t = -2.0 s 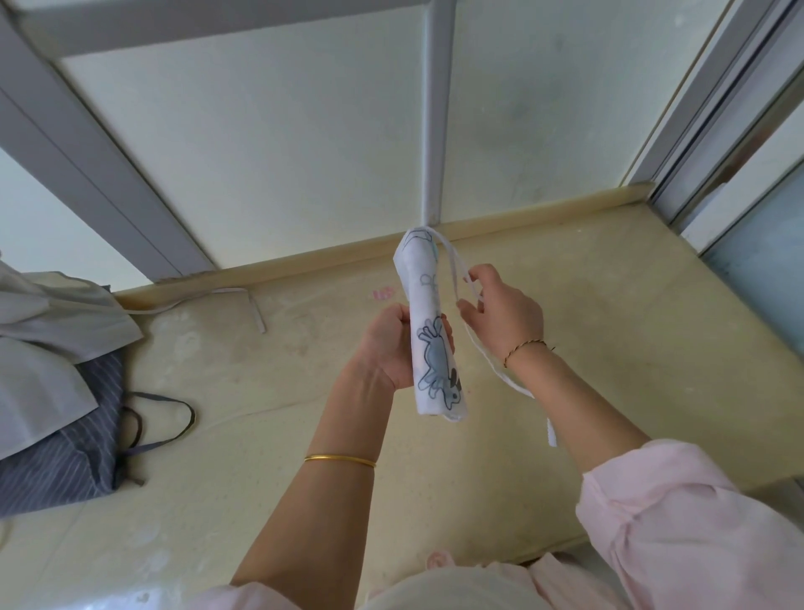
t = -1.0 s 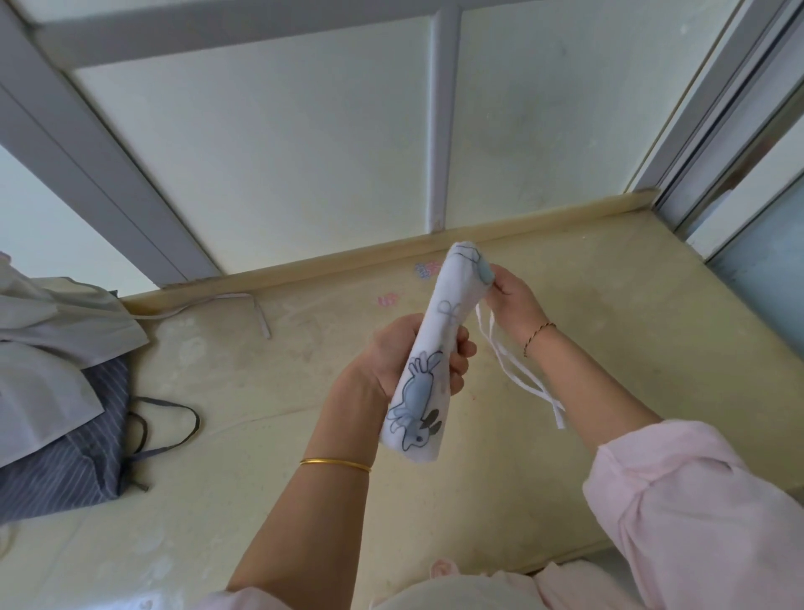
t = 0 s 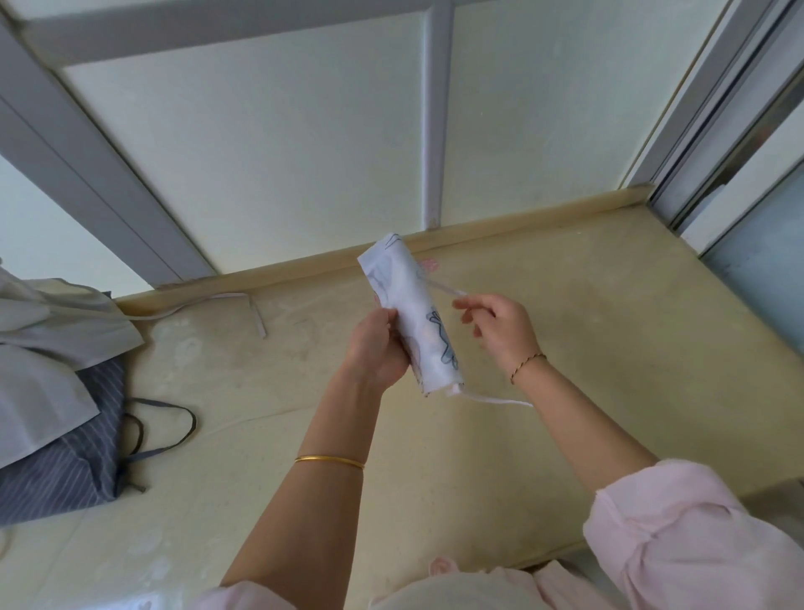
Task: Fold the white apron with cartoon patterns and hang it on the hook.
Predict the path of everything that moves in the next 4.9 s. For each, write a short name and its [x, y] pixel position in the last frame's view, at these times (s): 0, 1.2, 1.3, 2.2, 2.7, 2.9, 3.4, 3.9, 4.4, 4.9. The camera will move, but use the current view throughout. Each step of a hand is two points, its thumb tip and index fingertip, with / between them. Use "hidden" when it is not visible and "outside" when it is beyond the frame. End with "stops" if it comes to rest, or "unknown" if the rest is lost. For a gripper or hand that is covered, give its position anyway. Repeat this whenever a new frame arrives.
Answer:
white apron with cartoon patterns: [413, 314] [440, 309] [444, 313] [421, 415] [436, 417] [436, 420] [431, 417] [443, 421] [439, 422] [444, 417]
left hand: [398, 319]/[416, 310] [425, 304]/[435, 302] [420, 311]/[419, 306] [422, 389]/[443, 384] [439, 393]/[437, 403] [438, 387]/[437, 401] [434, 381]/[430, 382] [442, 381]/[451, 372] [431, 389]/[447, 383] [437, 384]/[432, 383]
right hand: [476, 311]/[454, 304] [438, 301]/[466, 318] [451, 308]/[479, 320] [432, 415]/[453, 424] [437, 387]/[441, 398] [453, 364]/[445, 379] [445, 393]/[449, 398] [452, 385]/[450, 385] [459, 388]/[447, 387] [454, 376]/[468, 387]

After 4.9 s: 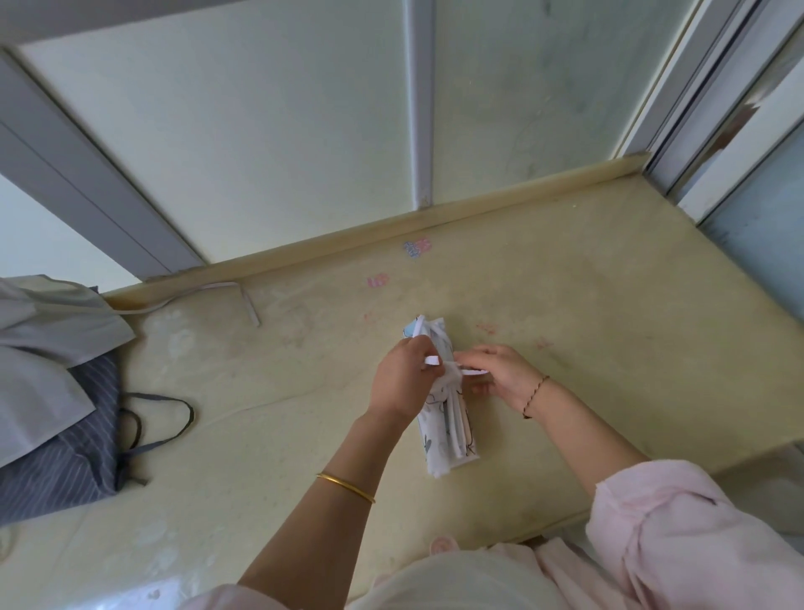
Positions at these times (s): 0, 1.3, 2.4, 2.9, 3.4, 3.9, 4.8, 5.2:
white apron with cartoon patterns: [442, 397] [465, 398] [472, 399] [473, 372] [474, 369] [452, 370] outside outside
left hand: [434, 365]/[429, 364] [463, 362]/[463, 376] [473, 350]/[477, 361] [471, 358]/[470, 341] [481, 355]/[468, 355] [440, 346]/[436, 352] outside outside
right hand: [451, 356]/[465, 367] [520, 349]/[526, 361] [487, 367]/[491, 364] [477, 357]/[478, 362] [484, 360]/[484, 352] [488, 368]/[499, 357] outside outside

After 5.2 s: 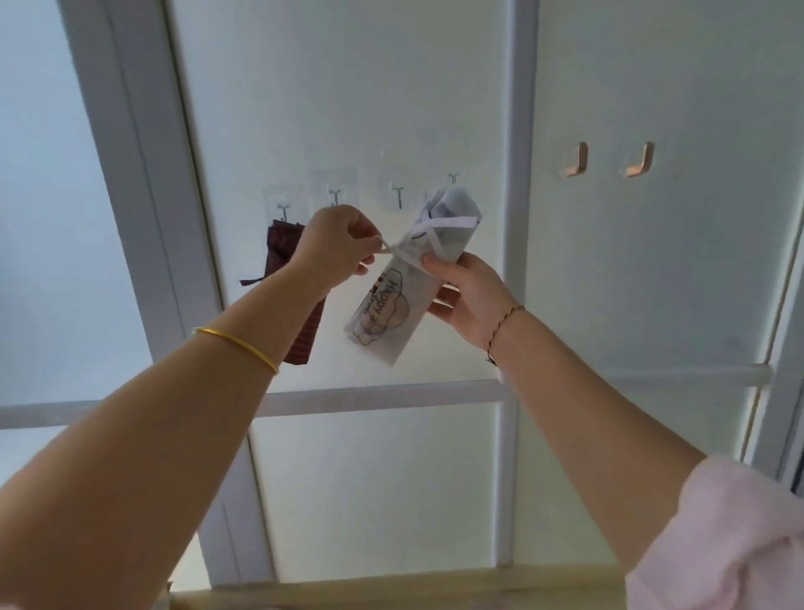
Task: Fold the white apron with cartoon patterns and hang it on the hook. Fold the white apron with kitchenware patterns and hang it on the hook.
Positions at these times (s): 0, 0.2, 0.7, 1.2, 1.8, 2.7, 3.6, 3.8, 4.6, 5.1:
white apron with cartoon patterns: [410, 277] [371, 242] [367, 235] [360, 243] [371, 244] hidden hidden hidden hidden hidden
left hand: [378, 239]/[376, 239] [338, 200]/[333, 199] [331, 191]/[330, 189] [287, 187]/[305, 182] [205, 566]/[219, 544] outside outside outside outside outside
right hand: [419, 261]/[422, 255] [377, 219]/[389, 222] [365, 210]/[385, 213] [347, 236]/[371, 219] [290, 559]/[302, 521] outside outside outside outside outside

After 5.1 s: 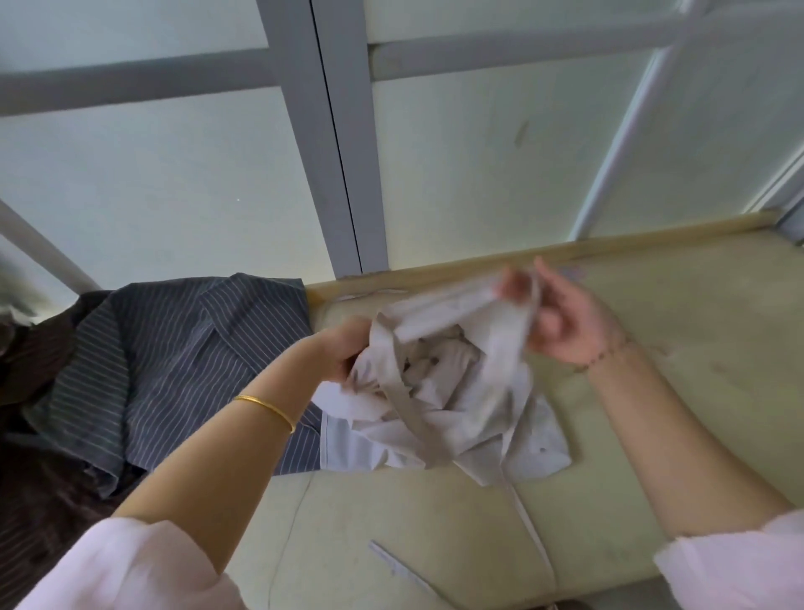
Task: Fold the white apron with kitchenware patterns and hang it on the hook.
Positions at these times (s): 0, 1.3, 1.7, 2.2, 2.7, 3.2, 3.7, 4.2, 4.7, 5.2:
white apron with kitchenware patterns: [440, 384] outside outside outside outside outside [614, 352] [649, 378] [661, 403] [762, 457]
right hand: [523, 264]/[503, 284] [659, 606]/[657, 600] outside outside outside outside/[737, 342] outside [694, 368]/[671, 334] [739, 429]/[710, 412] [793, 565]/[762, 486]

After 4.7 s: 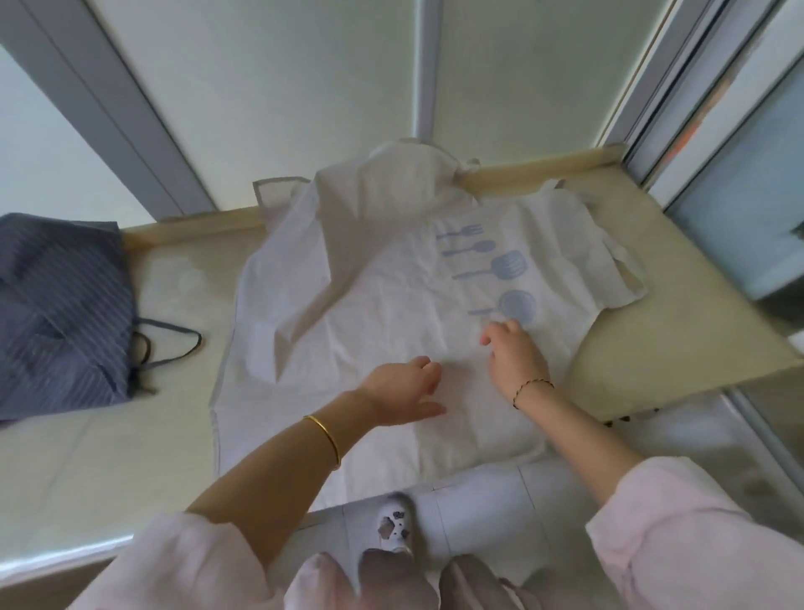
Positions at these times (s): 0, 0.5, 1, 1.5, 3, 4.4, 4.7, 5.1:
white apron with kitchenware patterns: [396, 327] [414, 341] [427, 375] [398, 412] [391, 380] [338, 308] [389, 301] [417, 306]
left hand: [442, 405]/[427, 384] [430, 433]/[426, 430] [358, 522]/[365, 510] [269, 359]/[269, 363] [327, 307]/[315, 301] [531, 287]/[530, 275] [586, 289]/[571, 272] [573, 311]/[556, 271]
right hand: [503, 351]/[486, 338] [521, 464]/[508, 400] [557, 431]/[551, 439] [493, 267]/[481, 273] [429, 267]/[447, 258] [608, 261]/[597, 258] [604, 293]/[628, 295] [674, 222]/[658, 220]

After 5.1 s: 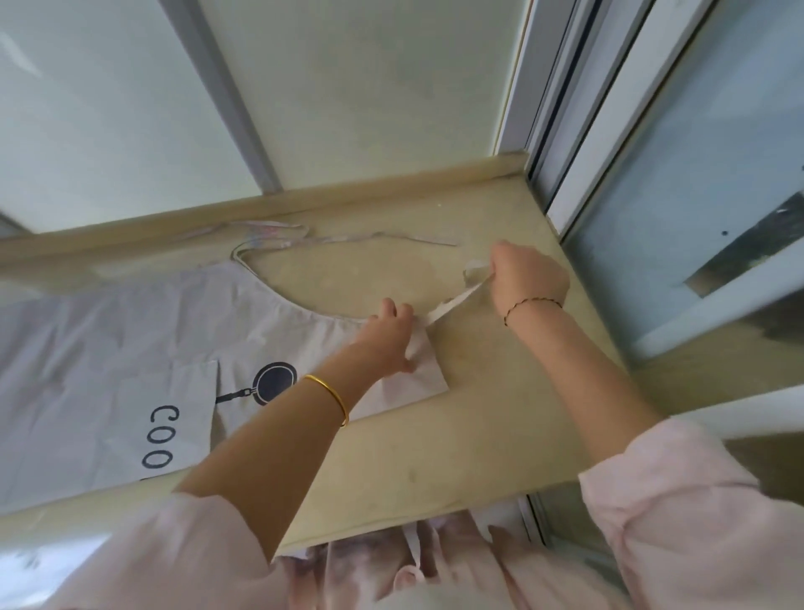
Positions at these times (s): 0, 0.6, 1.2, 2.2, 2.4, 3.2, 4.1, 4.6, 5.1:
white apron with kitchenware patterns: [157, 384] [152, 381] [173, 376] [182, 373] [183, 372] [192, 372] [184, 369] [160, 383] [153, 381]
left hand: [412, 368]/[404, 316] [410, 369]/[408, 312] [421, 326]/[415, 313] [412, 326]/[410, 299] [411, 327]/[410, 299] [412, 321]/[410, 300] [440, 323]/[429, 305] [311, 305]/[327, 301] [268, 383]/[253, 369]
right hand: [520, 271]/[501, 268] [561, 211]/[558, 187] [543, 172]/[528, 190] [635, 208]/[620, 202] [650, 213]/[632, 211] [599, 223]/[596, 217] [635, 209]/[625, 201] [312, 252]/[294, 229] [352, 333]/[336, 321]

